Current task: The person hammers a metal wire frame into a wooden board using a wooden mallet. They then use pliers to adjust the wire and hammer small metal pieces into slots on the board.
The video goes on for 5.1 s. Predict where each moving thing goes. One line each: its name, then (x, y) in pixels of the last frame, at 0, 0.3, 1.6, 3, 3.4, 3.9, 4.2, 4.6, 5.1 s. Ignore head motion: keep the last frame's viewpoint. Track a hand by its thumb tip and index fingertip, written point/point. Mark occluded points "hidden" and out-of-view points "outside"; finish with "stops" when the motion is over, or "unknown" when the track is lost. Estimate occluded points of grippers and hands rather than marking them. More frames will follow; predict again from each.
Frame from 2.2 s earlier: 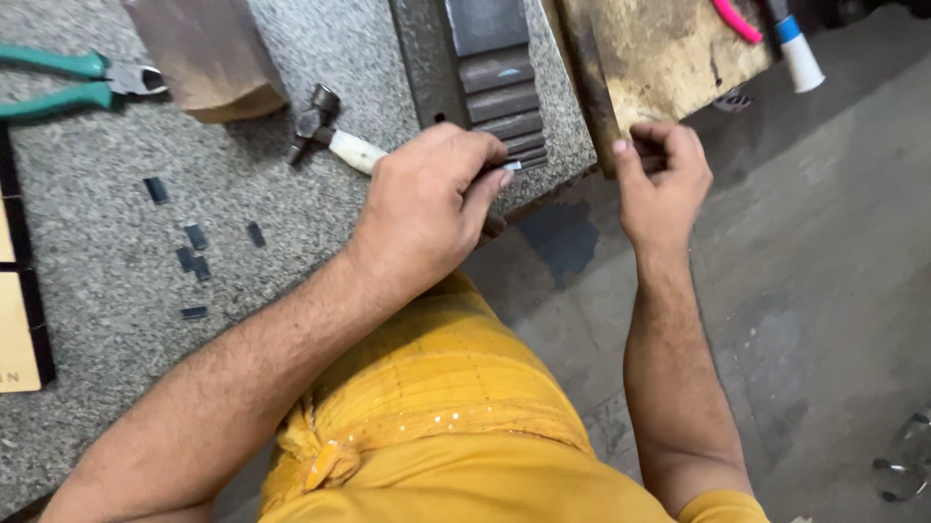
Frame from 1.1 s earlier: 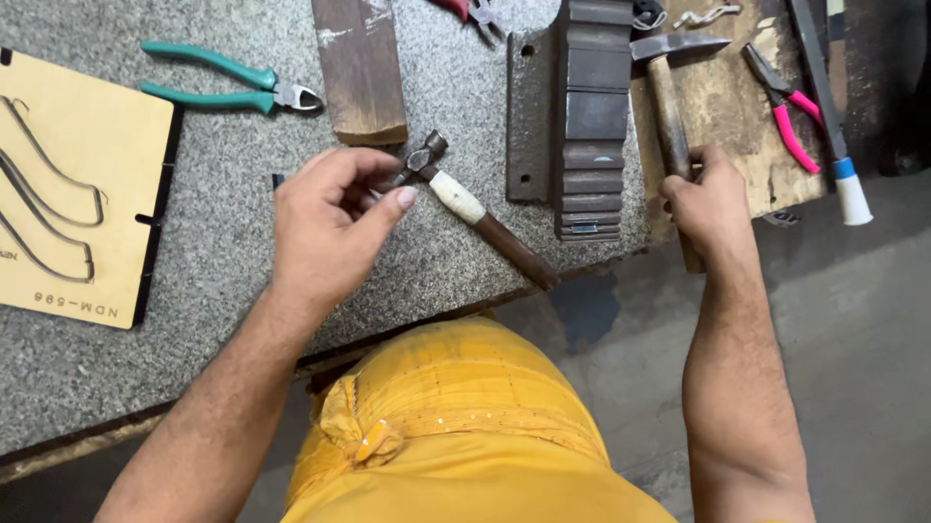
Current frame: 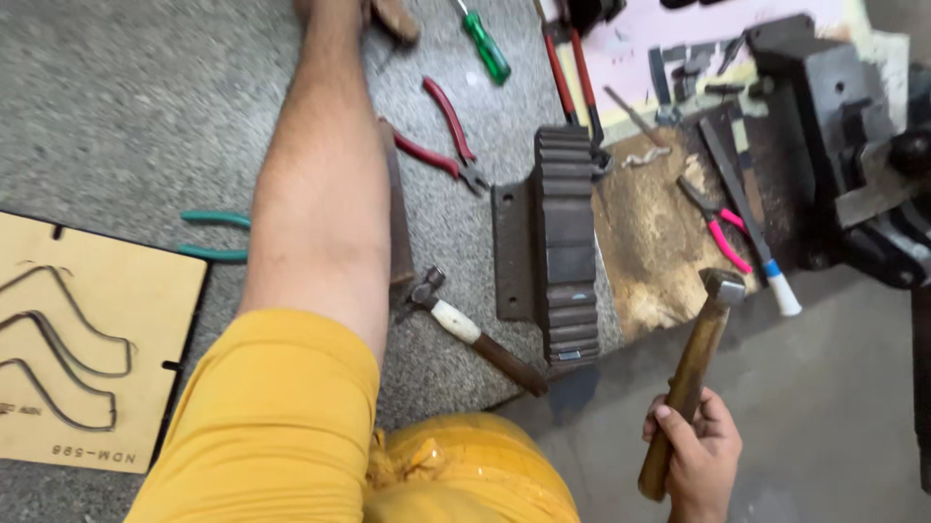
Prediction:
large wooden-handled cross-peen hammer: (697, 360) (691, 375) (632, 411) (601, 390) (613, 380) (583, 289) (631, 318) stops
flat file with tan and red handle: (393, 17) hidden (460, 325) (463, 341) (465, 343) (349, 379) (369, 394) (379, 381) (382, 374)
small steel strip piece: (570, 354) (570, 354) (570, 354) (570, 354) (570, 354) (570, 354) (513, 329) (515, 353) (291, 500)
right hand: (664, 405)/(675, 386) (668, 418)/(674, 390) (603, 460)/(619, 415) (596, 447)/(637, 389) (606, 441)/(638, 378) (586, 309)/(603, 278) (530, 333)/(535, 323) (518, 346)/(519, 348) (308, 501)/(303, 483)

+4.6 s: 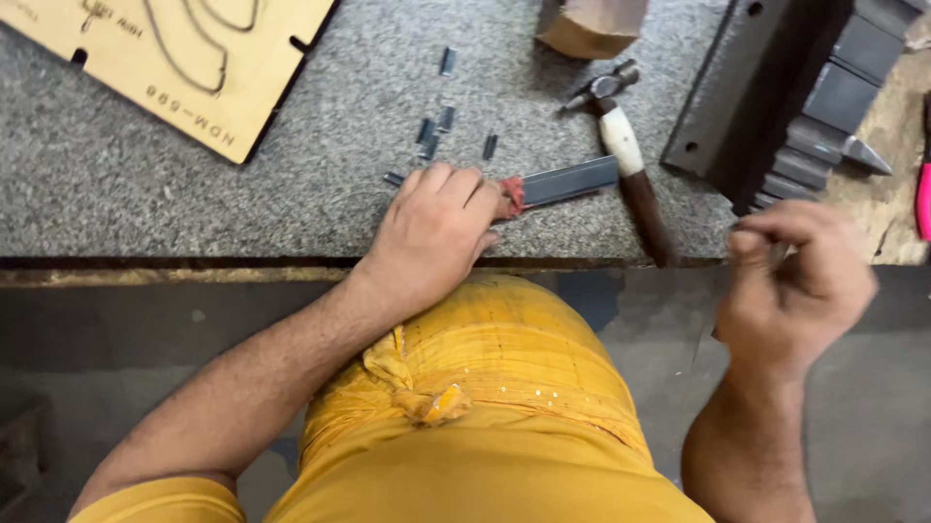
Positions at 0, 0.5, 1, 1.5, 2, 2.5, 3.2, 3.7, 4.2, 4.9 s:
large wooden-handled cross-peen hammer: (826, 200) (826, 200) (826, 200) (826, 200) (826, 200) (826, 200) (823, 213) outside outside (906, 105)
small steel strip piece: (739, 228) (452, 272) (316, 159) (325, 159) (632, 118) (722, 65) (704, 64) (726, 61) (732, 64) (732, 70)
left hand: (491, 242)/(495, 201) (422, 277)/(428, 245) (257, 147)/(248, 132) (280, 128)/(275, 112) (634, 115)/(639, 99) (758, 69)/(745, 61) (730, 63)/(719, 62) (736, 66)/(728, 63) stops
right hand: (725, 225)/(735, 226) (421, 282)/(431, 261) (441, 134)/(460, 120) (511, 178)/(523, 170) (790, 216)/(804, 218) (727, 226)/(762, 221) (732, 235)/(733, 225) (819, 248)/(915, 180) (832, 203)/(894, 93) (833, 226)/(882, 121)

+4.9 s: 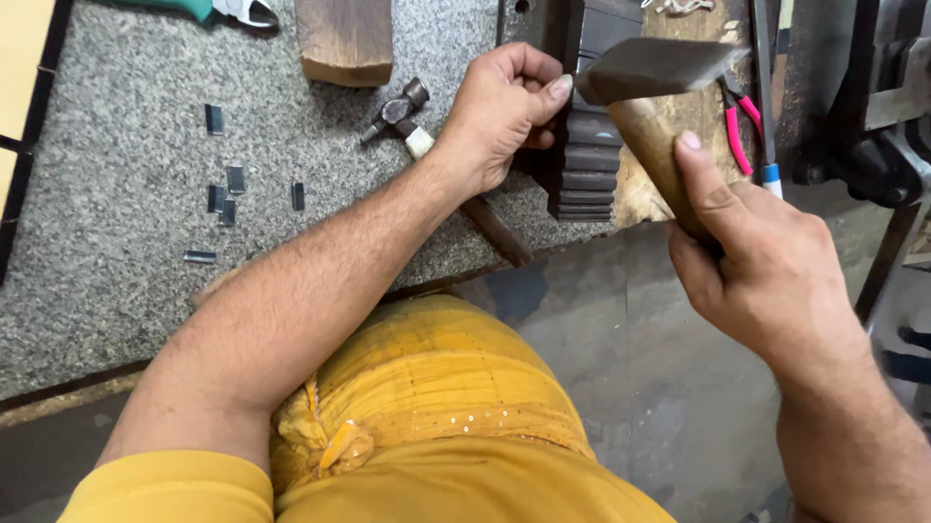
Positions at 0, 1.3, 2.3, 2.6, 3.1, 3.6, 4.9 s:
large wooden-handled cross-peen hammer: (659, 153) (677, 202) (627, 169) stops
dark wooden block mallet: (346, 35) (346, 35) (346, 35) (346, 35) (346, 35) (346, 35) outside
small steel strip piece: (573, 78) (593, 76) outside outside outside hidden hidden
left hand: (570, 82)/(563, 79) (598, 87)/(581, 75) outside outside outside outside outside
right hand: (675, 230)/(681, 134) (663, 222)/(692, 164) (327, 103)/(325, 59) (334, 105)/(337, 65) (379, 97)/(383, 63) (404, 88)/(406, 46) outside

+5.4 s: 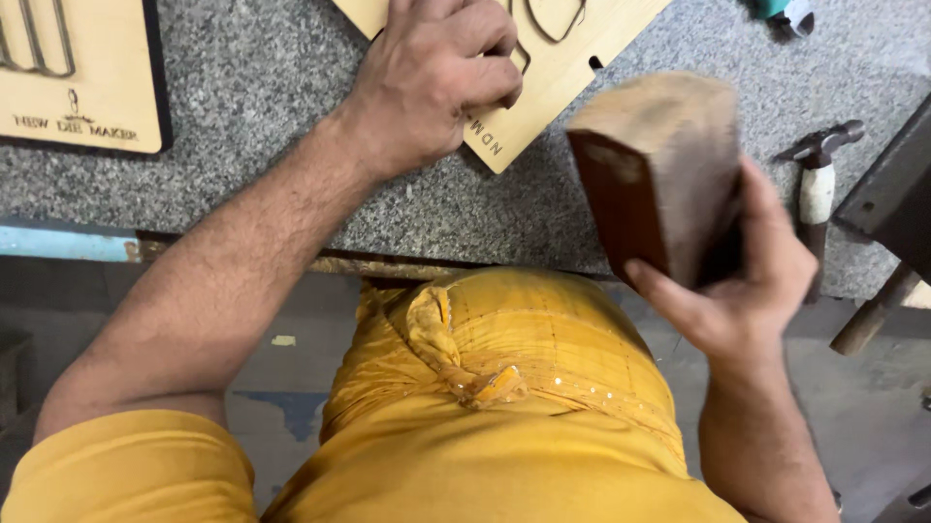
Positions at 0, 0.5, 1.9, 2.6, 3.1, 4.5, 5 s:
large wooden-handled cross-peen hammer: (898, 288) (898, 288) (898, 288) (898, 288) outside outside outside
dark wooden block mallet: (662, 182) (616, 170) (832, 17) stops
small steel strip piece: hidden hidden (848, 229) (912, 218) outside (909, 186) (920, 188)
left hand: (492, 79)/(480, 102) (509, 62)/(497, 91) (845, 234)/(854, 214) (909, 224)/(898, 216) (910, 278)/(910, 213) (873, 273)/(899, 184) (879, 275)/(885, 200)
right hand: (647, 250)/(730, 159) (603, 234)/(702, 140) (904, 326)/outside (794, 310)/(834, 294) (892, 352)/outside outside outside

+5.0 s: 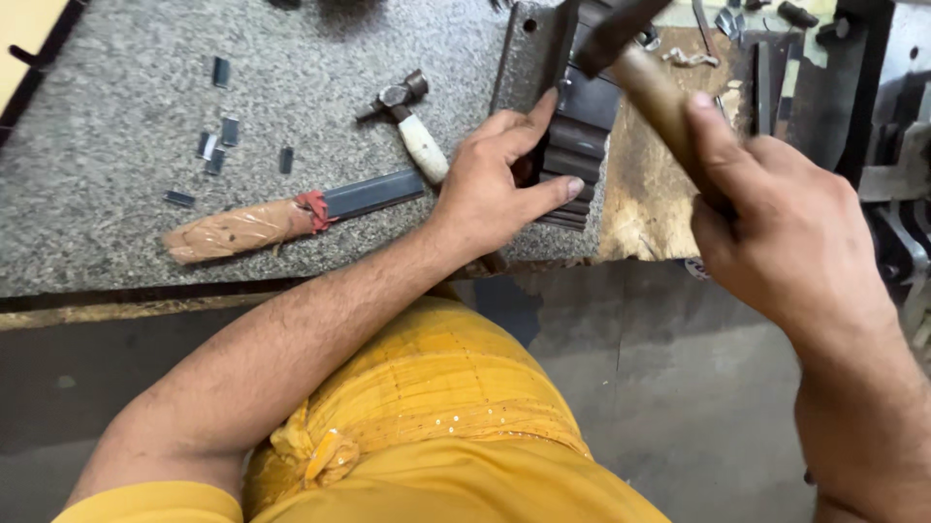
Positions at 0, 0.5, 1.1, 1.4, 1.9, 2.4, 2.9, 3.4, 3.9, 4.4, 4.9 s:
large wooden-handled cross-peen hammer: (666, 113) (692, 247) (614, 206) stops
small steel strip piece: (564, 84) (595, 116) (482, 163) (66, 173) outside outside outside outside outside outside outside
left hand: (576, 187)/(552, 108) (600, 126)/(585, 108) (467, 168)/(484, 148) (52, 194)/(73, 162) outside outside outside outside outside outside outside
right hand: (711, 197)/(699, 98) (669, 266)/(702, 212) (733, 224)/(781, 185) (406, 215)/(408, 166) (303, 89)/(301, 45) (248, 99)/(251, 59) (322, 91)/(327, 57) (334, 31)/outside (298, 50)/outside (36, 244)/outside (24, 244)/outside

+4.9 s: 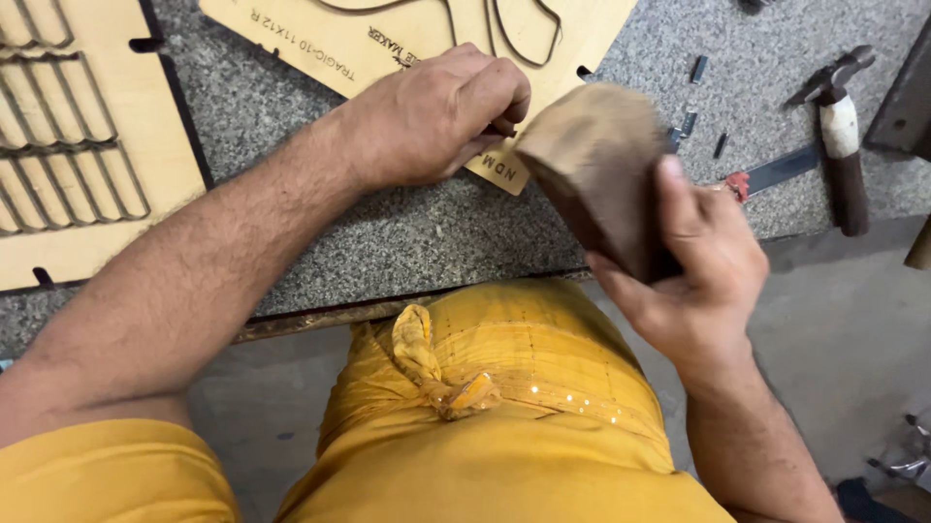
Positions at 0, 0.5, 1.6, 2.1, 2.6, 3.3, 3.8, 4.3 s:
dark wooden block mallet: (604, 177) (698, 192) (683, 87) (693, 103) (674, 104) (818, 1) hidden hidden
plywood die board with curved metal strips: (444, 22) (470, 21) (413, 6) outside outside (391, 24) (426, 61) (467, 104)
small steel strip piece: (511, 134) (511, 130) (519, 95) (523, 97) (526, 102) (556, 23) hidden hidden
left hand: (508, 136)/(513, 103) (469, 169)/(509, 90) (489, 160)/(478, 89) (491, 168)/(485, 92) (492, 171)/(483, 99) (547, 102)/(517, 54) unknown
right hand: (596, 250)/(663, 156) (652, 271)/(792, 175) (595, 147)/(824, 106) (616, 169)/(839, 123) (600, 158)/(803, 137) (793, 18)/outside (679, 206)/(691, 190) (600, 217)/(608, 210)

